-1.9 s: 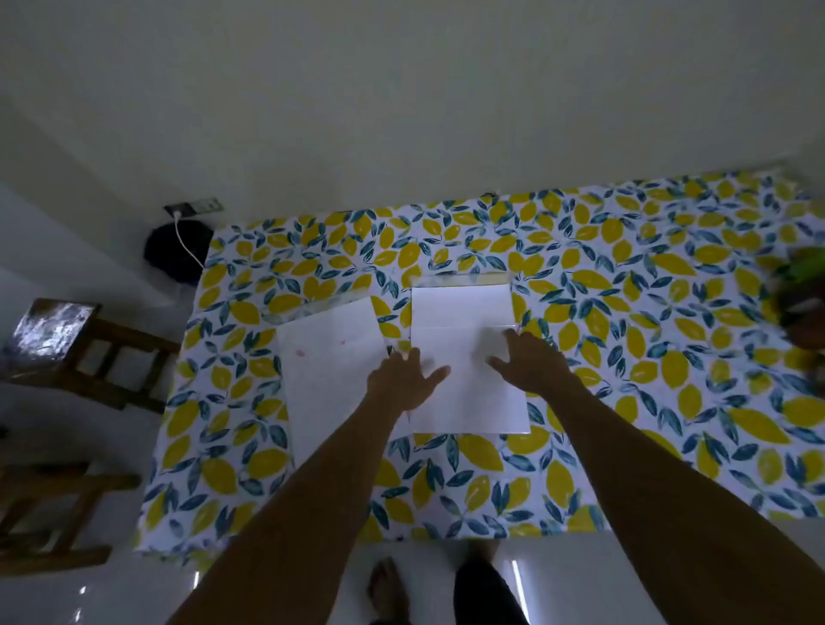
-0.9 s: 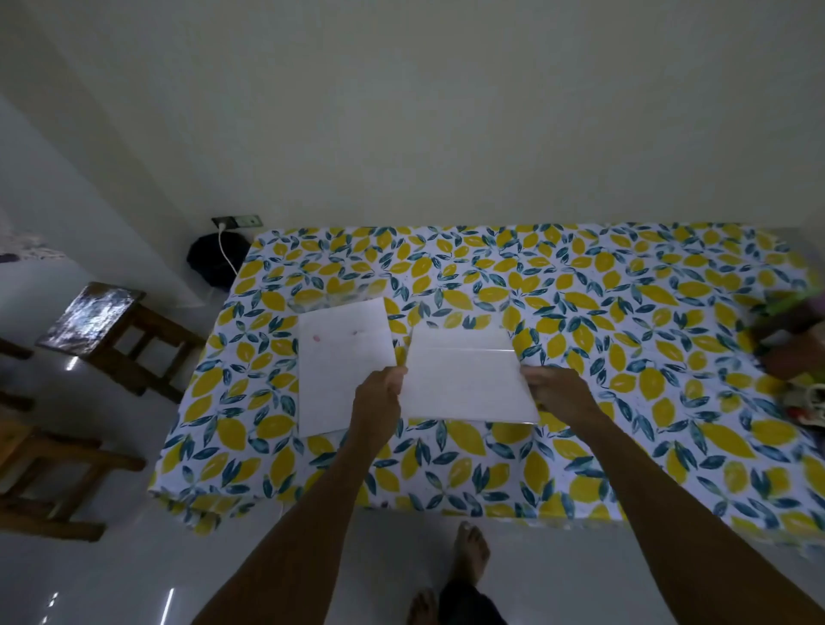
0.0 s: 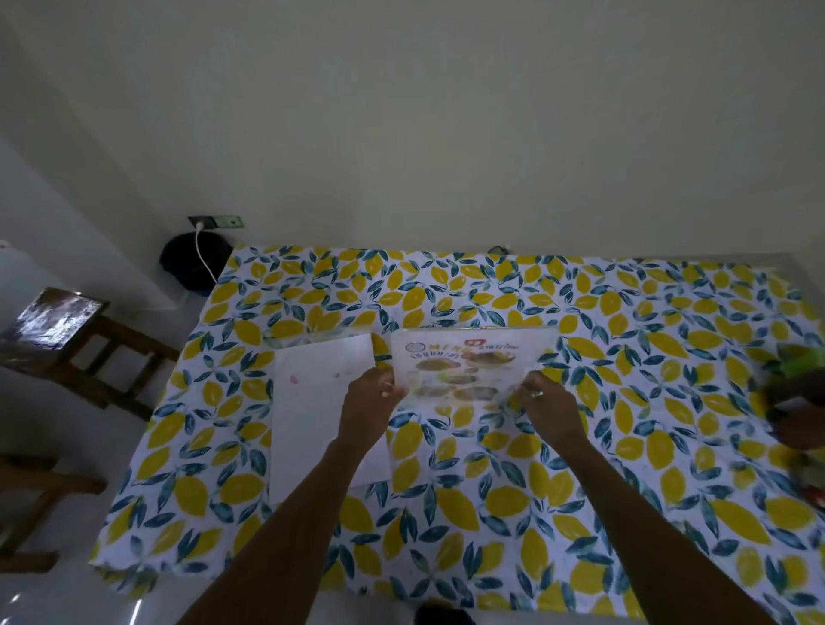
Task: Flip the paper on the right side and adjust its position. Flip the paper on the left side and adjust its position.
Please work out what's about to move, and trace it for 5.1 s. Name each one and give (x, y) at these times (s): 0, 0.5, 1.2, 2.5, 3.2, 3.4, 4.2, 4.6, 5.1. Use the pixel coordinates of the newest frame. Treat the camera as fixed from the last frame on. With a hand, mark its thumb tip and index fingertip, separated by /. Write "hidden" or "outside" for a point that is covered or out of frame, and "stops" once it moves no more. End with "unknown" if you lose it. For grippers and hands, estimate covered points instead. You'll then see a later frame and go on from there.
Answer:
Thai food menu in clear stand: (467, 369) (461, 349) stops
Chinese food menu in clear stand: (320, 412) (320, 412) (320, 412) (295, 441) (283, 433) (288, 394) (308, 341) (304, 346) (301, 348)
left hand: (406, 387)/(398, 388) (409, 388)/(398, 398) (400, 407)/(383, 392) (212, 500)/(222, 478) (192, 444)/(199, 438) (209, 393)/(193, 413) (265, 370)/(267, 364) (260, 378)/(264, 371) (267, 385)/(264, 374)
right hand: (517, 387)/(525, 402) (508, 389)/(511, 401) (507, 415)/(511, 413) (370, 505)/(347, 473) (352, 440)/(355, 434) (355, 386)/(359, 386) (367, 370)/(371, 369) (365, 375)/(371, 373) (353, 383)/(375, 369)

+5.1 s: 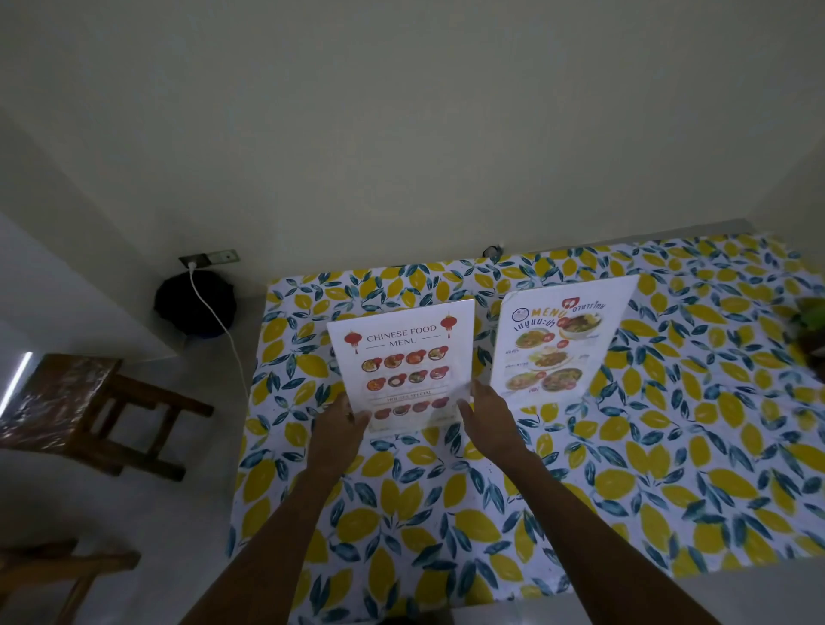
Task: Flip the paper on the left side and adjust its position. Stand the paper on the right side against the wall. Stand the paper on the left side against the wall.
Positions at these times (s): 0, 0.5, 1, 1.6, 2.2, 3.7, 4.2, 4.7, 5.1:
Thai food menu in clear stand: (557, 347) (557, 347) (552, 346) (571, 341) (726, 283) (791, 207) stops
left hand: (370, 414)/(360, 404) (429, 438)/(414, 442) (507, 395)/(488, 391) (519, 376)/(509, 381) (653, 307)/(642, 308) (741, 234)/(727, 240) (740, 239)/(724, 237) (767, 241)/(729, 229) (794, 267)/(740, 252)
right hand: (459, 397)/(471, 380) (546, 412)/(556, 389) (594, 378)/(610, 352) (621, 356)/(633, 363) (788, 314)/(799, 325) (823, 226)/outside outside/(823, 226) outside outside

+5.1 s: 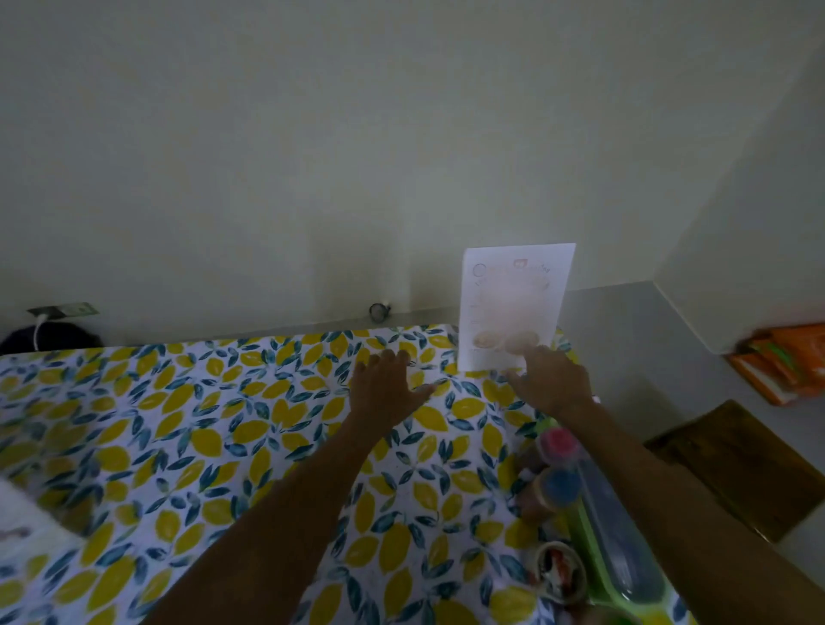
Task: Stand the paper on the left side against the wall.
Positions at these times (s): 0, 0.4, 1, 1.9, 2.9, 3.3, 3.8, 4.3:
Chinese food menu in clear stand: (26, 535) (26, 535) (26, 535) outside (30, 330) (24, 335) (22, 342) (21, 341)
left hand: (433, 388)/(402, 362) (248, 522)/(222, 481) outside outside outside outside outside outside
right hand: (501, 374)/(516, 351) (315, 489)/(341, 439) (6, 597)/(49, 528) (18, 473)/(26, 479) (38, 358)/(54, 360) (35, 364)/(50, 368) stops

